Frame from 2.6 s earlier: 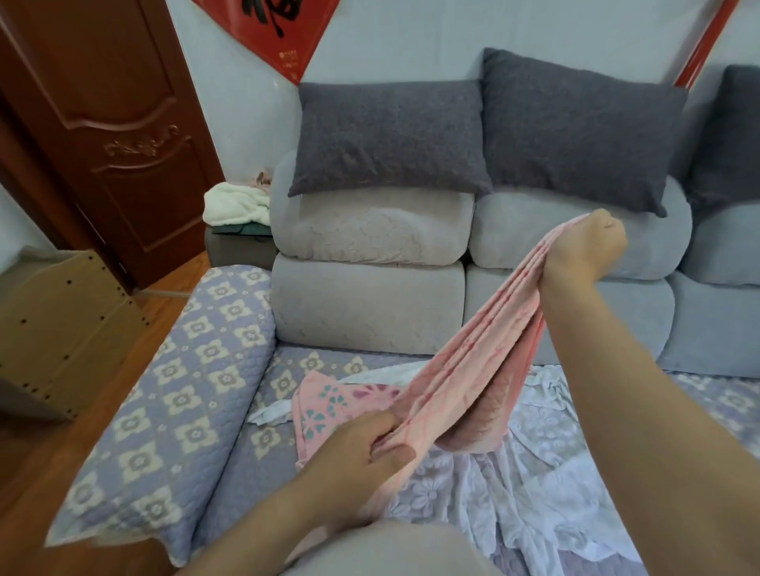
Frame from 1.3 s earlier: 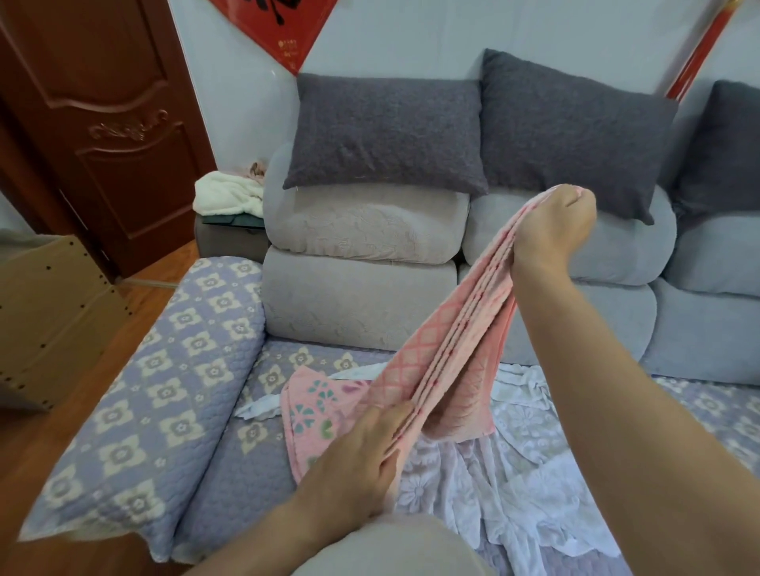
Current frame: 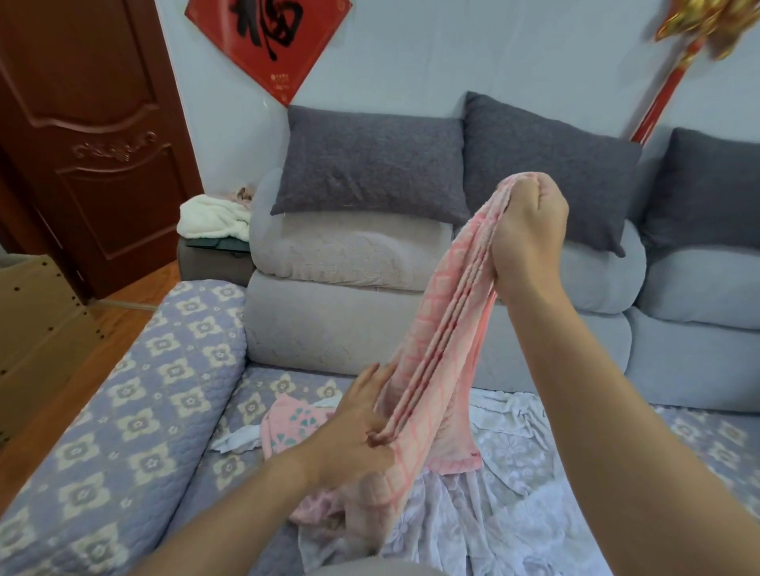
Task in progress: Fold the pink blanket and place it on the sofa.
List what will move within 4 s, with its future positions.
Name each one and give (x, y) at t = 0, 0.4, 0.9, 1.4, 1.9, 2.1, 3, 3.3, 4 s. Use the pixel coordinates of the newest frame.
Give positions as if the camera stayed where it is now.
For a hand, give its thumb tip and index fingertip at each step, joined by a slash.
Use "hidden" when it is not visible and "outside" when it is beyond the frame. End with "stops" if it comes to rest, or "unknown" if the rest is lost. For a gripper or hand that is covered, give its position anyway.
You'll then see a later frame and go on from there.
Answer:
pink floral blanket: (433, 362) (438, 359) (416, 357) (431, 372) (419, 361) (365, 407) (349, 477) (365, 485) (360, 483)
left hand: (392, 453)/(376, 441) (412, 450)/(409, 452) (343, 423)/(337, 428) (385, 467)/(386, 465) (305, 370)/(318, 370) (359, 339)/(364, 338) (351, 442)/(362, 423) (358, 452)/(353, 428) (347, 457)/(352, 455)
right hand: (521, 193)/(500, 192) (557, 182)/(538, 184) (535, 196)/(515, 197) (535, 195)/(520, 196) (594, 194)/(576, 192) (377, 342)/(355, 277) (361, 495)/(344, 441) (362, 472)/(382, 472) (360, 461)/(358, 464)

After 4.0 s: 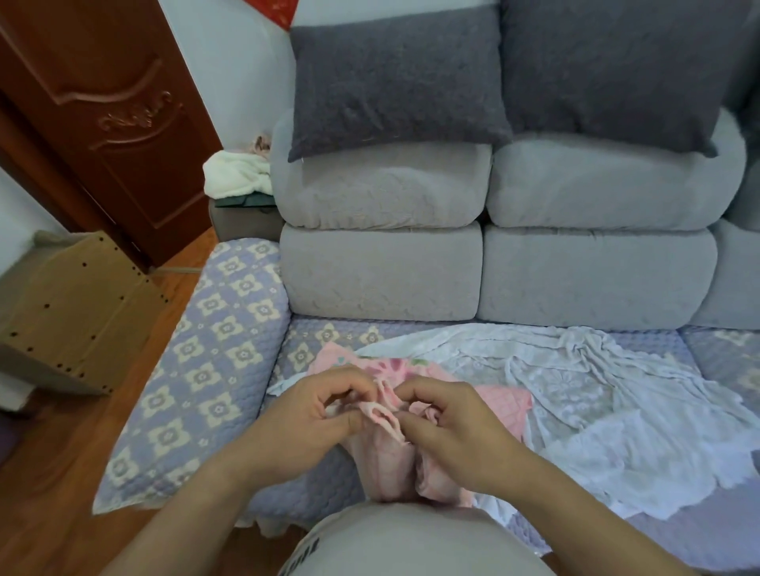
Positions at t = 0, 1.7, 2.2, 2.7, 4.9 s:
pink floral blanket: (392, 439) (403, 442) (444, 264) (482, 30) (571, 404)
right hand: (392, 417)/(389, 420) outside (755, 104)/(754, 104) outside outside

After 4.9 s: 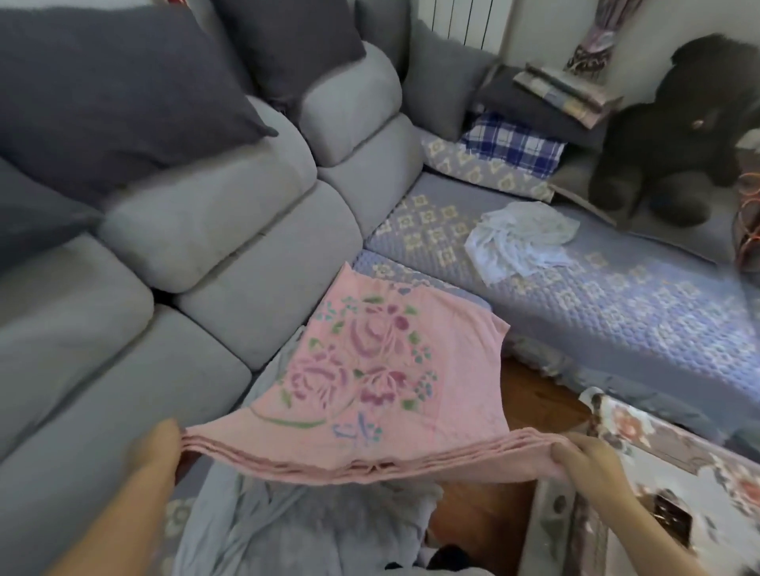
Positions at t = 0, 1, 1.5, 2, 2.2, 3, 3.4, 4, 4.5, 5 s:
pink floral blanket: (386, 380) (415, 317) (409, 321) (411, 322) (412, 318) (414, 319) (429, 315) (368, 207) (391, 349) (383, 361)
left hand: (171, 426)/(182, 437) (342, 257)/(341, 255) (347, 268)/(343, 273) (353, 269)/(347, 268) (378, 280)/(360, 264) (375, 287)/(381, 281) (325, 321)/(329, 310) (248, 268)/(239, 263) (429, 437)/(406, 427) (422, 407)/(403, 405)
right hand: (552, 452)/(551, 464) (514, 296)/(514, 301) (502, 310)/(500, 314) (504, 307)/(504, 311) (498, 300)/(501, 300) (486, 313)/(488, 304) (513, 300)/(510, 301) (476, 169)/(469, 157) (486, 307)/(484, 312) (464, 322)/(471, 317)

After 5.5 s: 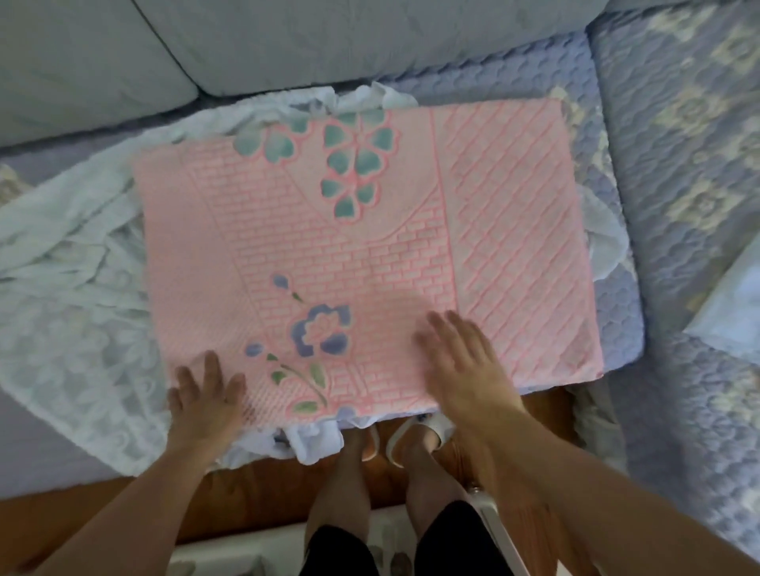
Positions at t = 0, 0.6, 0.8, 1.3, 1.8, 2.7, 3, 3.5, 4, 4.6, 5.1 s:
pink floral blanket: (368, 261) (358, 268) (363, 269) (370, 265) (361, 267) (357, 276) (342, 275) (330, 262) (464, 217) (499, 248) (499, 243)
left hand: (224, 382)/(213, 361) (189, 407)/(172, 416) (178, 398)/(167, 407) (156, 412)/(152, 418) (370, 428)/(374, 368) (212, 339)/(196, 320) (198, 315)/(172, 302) (171, 343)/(195, 327) (613, 282)/(578, 191) (477, 327)/(448, 293) (480, 346)/(452, 321)
right hand: (441, 361)/(438, 319) (561, 363)/(598, 340) (579, 363)/(603, 350) (580, 360)/(588, 361) (608, 357)/(614, 370) (347, 243)/(362, 199) (308, 148)/(337, 123) (327, 344)/(332, 307) (548, 174)/(536, 156) (572, 184)/(562, 167) (537, 219)/(543, 190)

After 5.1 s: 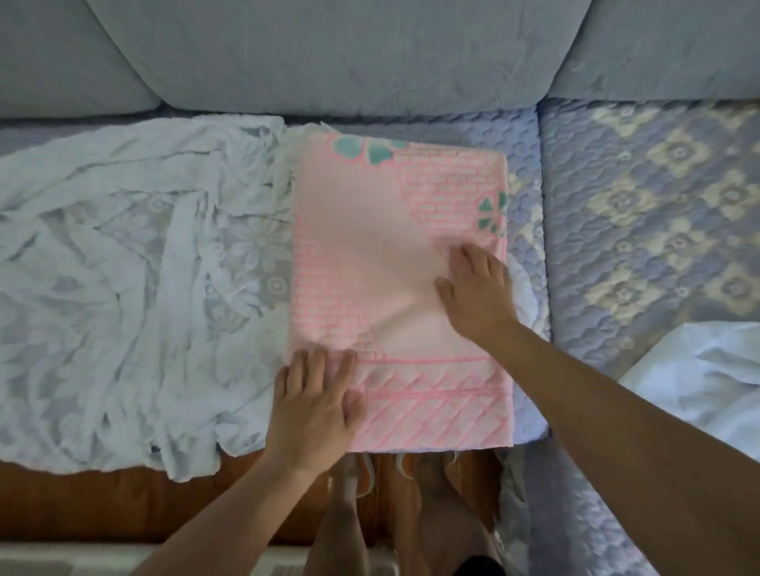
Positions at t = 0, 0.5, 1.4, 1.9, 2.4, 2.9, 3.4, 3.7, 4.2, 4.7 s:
pink floral blanket: (401, 295) (386, 294) (378, 255) (395, 104) (409, 48) (410, 16) outside (735, 3) outside outside
left hand: (356, 394)/(343, 363) (370, 276)/(370, 240) (320, 333)/(337, 306) (307, 163)/(296, 147) (326, 141)/(306, 104) (374, 145)/(358, 117) (344, 136)/(330, 171) (402, 128)/(384, 154) outside/(716, 98) outside/(759, 149)
right hand: (443, 278)/(458, 251) (467, 214)/(485, 184) (489, 366)/(455, 305) (492, 170)/(491, 185) (478, 183)/(499, 178) (435, 147)/(465, 122) (463, 160)/(505, 180) (522, 168)/(534, 180) outside outside

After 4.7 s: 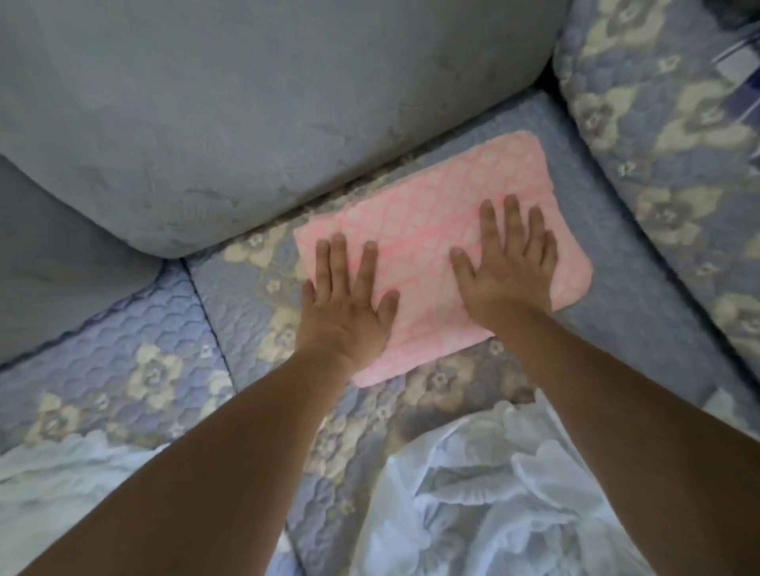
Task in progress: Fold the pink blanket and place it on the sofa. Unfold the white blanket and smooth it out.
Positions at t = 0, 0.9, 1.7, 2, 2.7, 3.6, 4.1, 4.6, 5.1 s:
left hand: (390, 290)/(363, 241) outside unknown
right hand: (461, 250)/(493, 206) outside unknown

